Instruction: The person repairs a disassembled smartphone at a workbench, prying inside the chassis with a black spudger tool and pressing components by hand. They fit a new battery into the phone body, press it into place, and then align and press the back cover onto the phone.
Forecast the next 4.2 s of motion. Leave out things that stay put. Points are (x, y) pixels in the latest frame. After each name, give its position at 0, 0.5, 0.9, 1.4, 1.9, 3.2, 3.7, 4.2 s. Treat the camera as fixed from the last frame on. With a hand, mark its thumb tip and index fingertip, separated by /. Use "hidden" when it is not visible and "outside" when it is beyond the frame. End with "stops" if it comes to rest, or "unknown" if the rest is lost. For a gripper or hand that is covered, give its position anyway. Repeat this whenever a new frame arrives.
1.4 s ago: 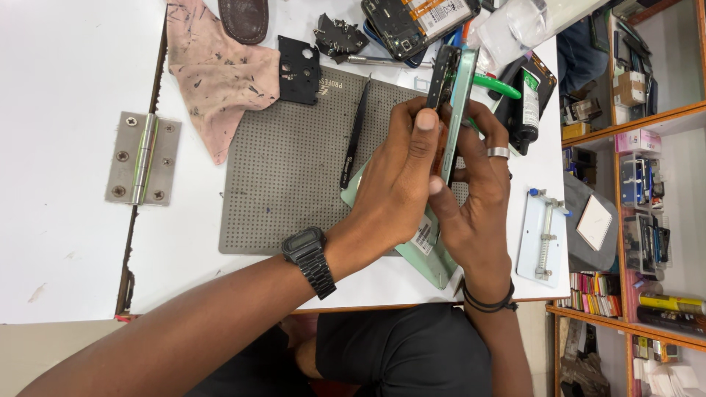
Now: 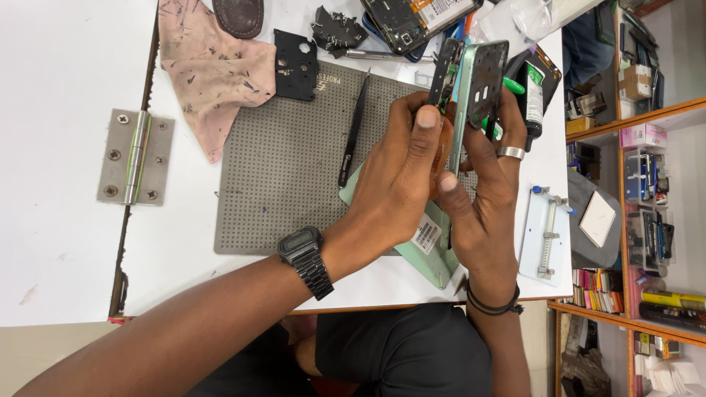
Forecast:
mint green phone chassis: (463, 124) (468, 126) (473, 125) (477, 123) (467, 123) (464, 133) (475, 135) (490, 138)
black phone circuit board: (445, 76) (446, 78) (446, 76) (447, 77) (444, 78) (448, 79) (462, 80) (477, 84)
left hand: (425, 105)/(431, 106) (424, 112)/(435, 106) (425, 109)/(433, 103) (426, 106)/(431, 102) (427, 111)/(433, 106) (426, 121)/(434, 105) (442, 127)/(445, 103) (451, 129)/(456, 105)
right hand: (449, 174)/(456, 114) (450, 170)/(455, 117) (456, 169)/(467, 111) (447, 166)/(463, 127) (447, 172)/(451, 126) (455, 180)/(453, 119) (466, 182)/(460, 122) (491, 180)/(485, 114)

